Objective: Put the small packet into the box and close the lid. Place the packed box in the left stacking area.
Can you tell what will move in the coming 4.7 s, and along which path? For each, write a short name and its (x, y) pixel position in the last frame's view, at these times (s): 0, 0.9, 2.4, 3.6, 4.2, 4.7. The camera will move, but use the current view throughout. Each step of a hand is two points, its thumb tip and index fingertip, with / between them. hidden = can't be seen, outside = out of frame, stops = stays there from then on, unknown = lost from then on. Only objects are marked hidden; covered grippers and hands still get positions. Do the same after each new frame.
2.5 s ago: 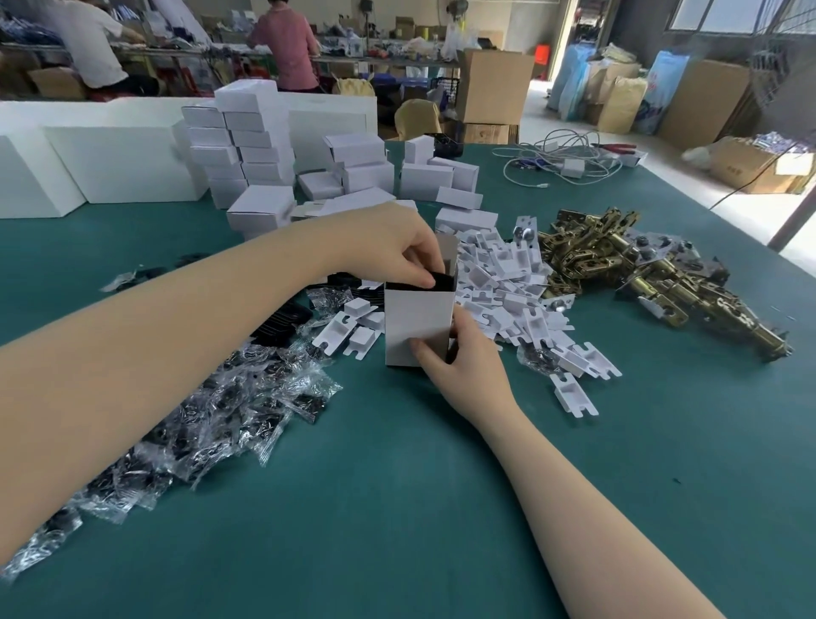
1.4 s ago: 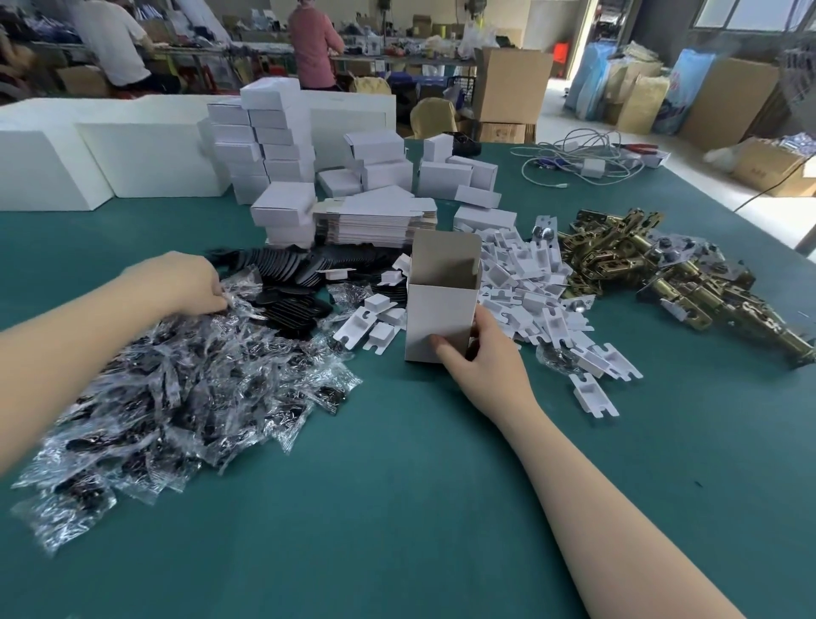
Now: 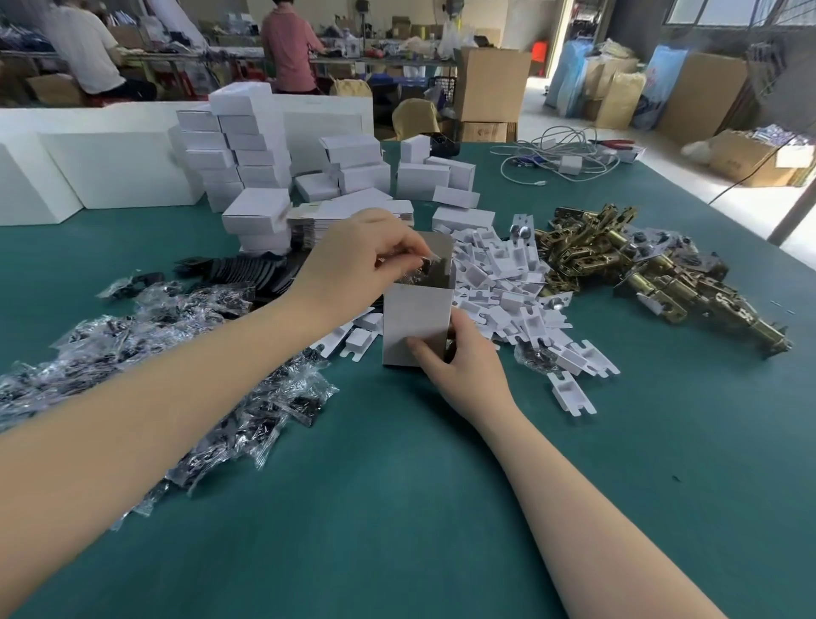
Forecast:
small white cardboard box: (417, 318) (416, 318) (412, 325) (408, 325) (416, 331) (248, 188)
left hand: (415, 258)/(424, 253) (394, 285)/(389, 255) (397, 304)/(401, 289) (398, 306)/(395, 289) (444, 295)/(418, 285) (240, 184)/(235, 194)
right hand: (412, 339)/(427, 313) (416, 340)/(438, 288) (431, 309)/(436, 291) (424, 317)/(427, 285) (424, 361)/(427, 318) (412, 349)/(431, 299)

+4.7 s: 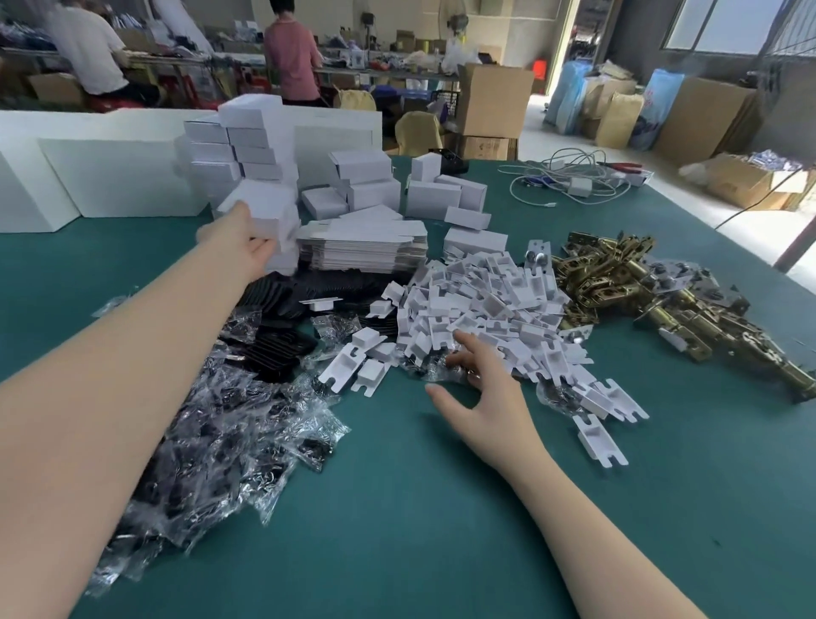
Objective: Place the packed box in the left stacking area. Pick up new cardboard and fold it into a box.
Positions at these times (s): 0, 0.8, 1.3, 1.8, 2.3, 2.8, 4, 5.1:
white cardboard folding box: (369, 218) (369, 218) (407, 171) (437, 305) (435, 306) (433, 308) (437, 320) (459, 357)
left hand: (250, 202)/(243, 212) (351, 232)/(350, 191) (390, 180)/(396, 198) (424, 349)/(433, 332) (441, 358)/(427, 318) (431, 354)/(442, 346) (413, 385)/(402, 303) (434, 357)/(440, 366)
right hand: (429, 385)/(449, 331) (425, 389)/(432, 343) (430, 377)/(436, 346) (482, 350)/(478, 366) (470, 358)/(445, 338) (433, 377)/(451, 331) (480, 366)/(475, 324) (487, 342)/(490, 383)

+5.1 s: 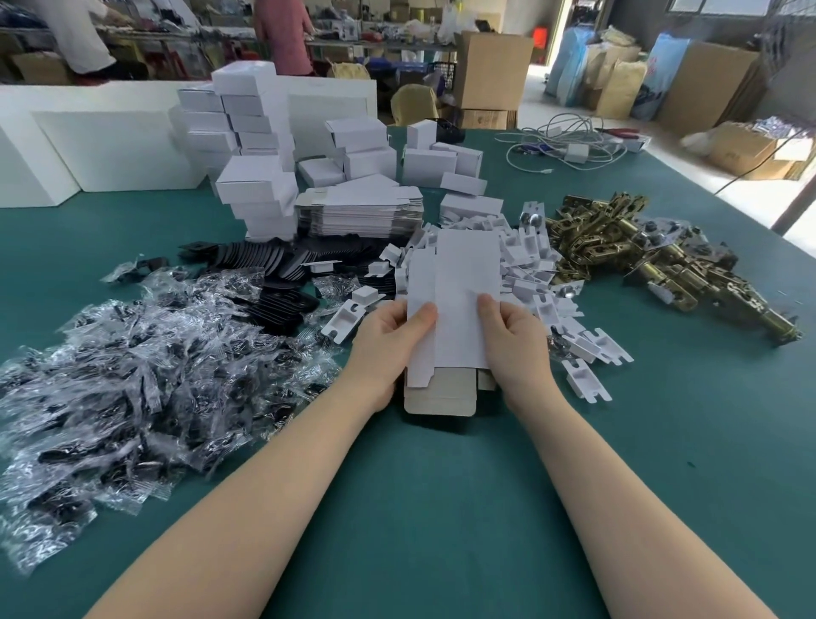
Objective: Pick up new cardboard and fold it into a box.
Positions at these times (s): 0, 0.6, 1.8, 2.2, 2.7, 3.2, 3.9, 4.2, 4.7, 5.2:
white cardboard folding box: (454, 309) (442, 309) (444, 284) (440, 286) (448, 293) (432, 287) (450, 288) (444, 291) (446, 298) (465, 250)
left hand: (431, 307)/(436, 317) (406, 288)/(405, 321) (411, 300)/(426, 276) (399, 298)/(414, 272) (436, 318)/(429, 298) (407, 295)/(403, 282) (437, 313)/(431, 293) (430, 304)/(423, 304) (437, 308)/(442, 299) (455, 323)/(432, 273)
right hand: (481, 293)/(483, 331) (480, 290)/(479, 325) (446, 315)/(468, 268) (472, 296)/(469, 273) (468, 308)/(474, 295) (467, 325)/(450, 306) (465, 298)/(478, 272) (474, 291)/(471, 295) (472, 301)/(483, 293) (495, 288)/(520, 278)

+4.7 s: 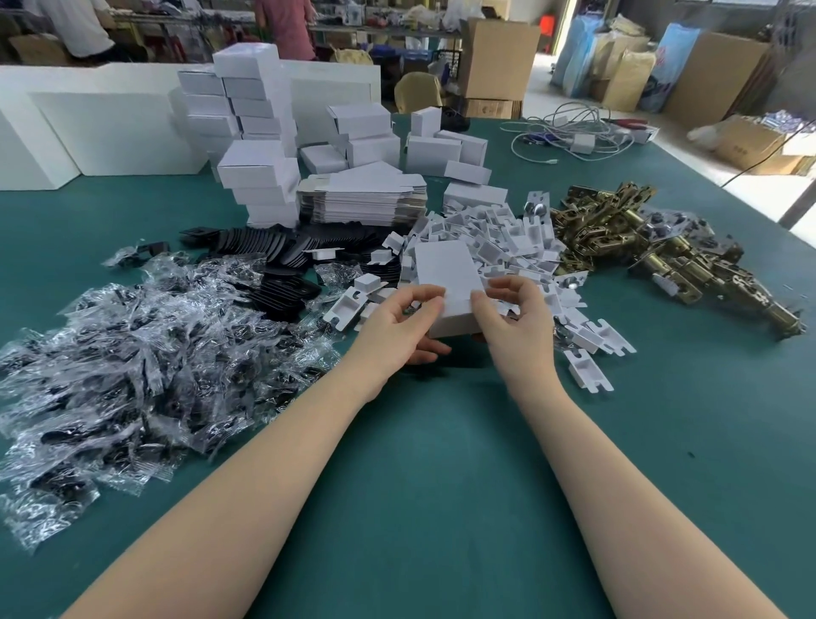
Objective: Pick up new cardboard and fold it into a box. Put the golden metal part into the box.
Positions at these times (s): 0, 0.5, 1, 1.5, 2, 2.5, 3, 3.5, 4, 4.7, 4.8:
white cardboard folding box: (449, 286) (469, 238) (435, 309) (435, 309) (423, 302) (423, 296) (423, 296) (459, 298) (453, 307) (453, 299) (453, 299)
left hand: (440, 296)/(445, 287) (458, 310)/(435, 260) (468, 351)/(435, 261) (459, 345)/(434, 267) (449, 333)/(417, 258) (451, 326)/(408, 248) (450, 325)/(405, 250) (396, 255)/(430, 274) (445, 334)/(432, 307) (440, 327)/(433, 298) (441, 327)/(434, 296)
right hand: (476, 290)/(487, 281) (498, 276)/(524, 267) (467, 284)/(474, 258) (480, 275)/(479, 255) (458, 296)/(458, 252) (458, 290)/(462, 260) (462, 310)/(450, 264) (477, 319)/(481, 290) (479, 286)/(479, 260) (698, 302)/(708, 318) (698, 301)/(712, 320)

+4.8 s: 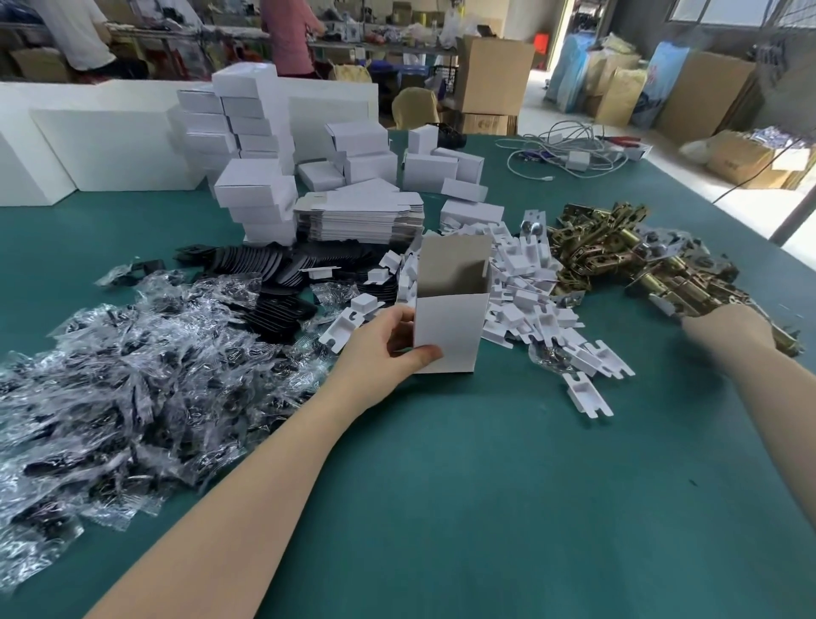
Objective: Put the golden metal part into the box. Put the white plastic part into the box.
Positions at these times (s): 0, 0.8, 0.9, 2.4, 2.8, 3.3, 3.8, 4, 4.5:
golden metal latch: (699, 301) (663, 266) (666, 230) hidden hidden hidden hidden hidden hidden
white plastic part: (584, 360) (584, 360) (584, 360) hidden (584, 360) (582, 358) (520, 265) (471, 262) hidden
right hand: (694, 321)/(709, 341) (683, 279)/(690, 278) (685, 214)/(687, 213) (555, 345)/(575, 336) (569, 372)/(579, 359) (569, 370)/(572, 351) (534, 248)/(537, 235) (480, 240)/(481, 224) (457, 295)/(483, 274)

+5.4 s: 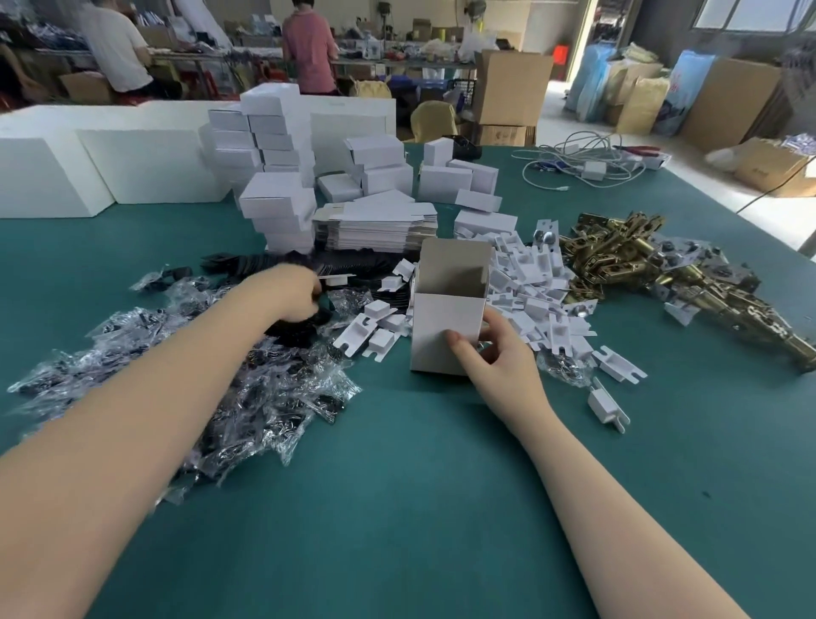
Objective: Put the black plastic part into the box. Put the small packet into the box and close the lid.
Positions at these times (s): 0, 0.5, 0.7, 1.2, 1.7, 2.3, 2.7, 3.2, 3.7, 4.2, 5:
flat black plastic plate: hidden (305, 300) (305, 298) (322, 258) (327, 267) (321, 270) (375, 165) (453, 276) (455, 278) (458, 275) hidden
left hand: (312, 300)/(317, 288) (292, 296)/(304, 287) (300, 298)/(303, 293) (320, 250)/(327, 254) (331, 242)/(349, 258) (333, 279)/(333, 268) (380, 165)/(376, 136) (453, 262)/(462, 267) (460, 257)/(471, 272) (454, 258)/(467, 271) (322, 285)/(311, 288)
right hand: (450, 334)/(459, 307) (451, 332)/(462, 308) (451, 330)/(464, 307) (453, 329)/(463, 310) (452, 328)/(461, 313) (452, 328)/(462, 311) (451, 330)/(460, 311) (452, 326)/(458, 310) (453, 323)/(459, 314) (455, 317)/(468, 303) (441, 342)/(456, 310)

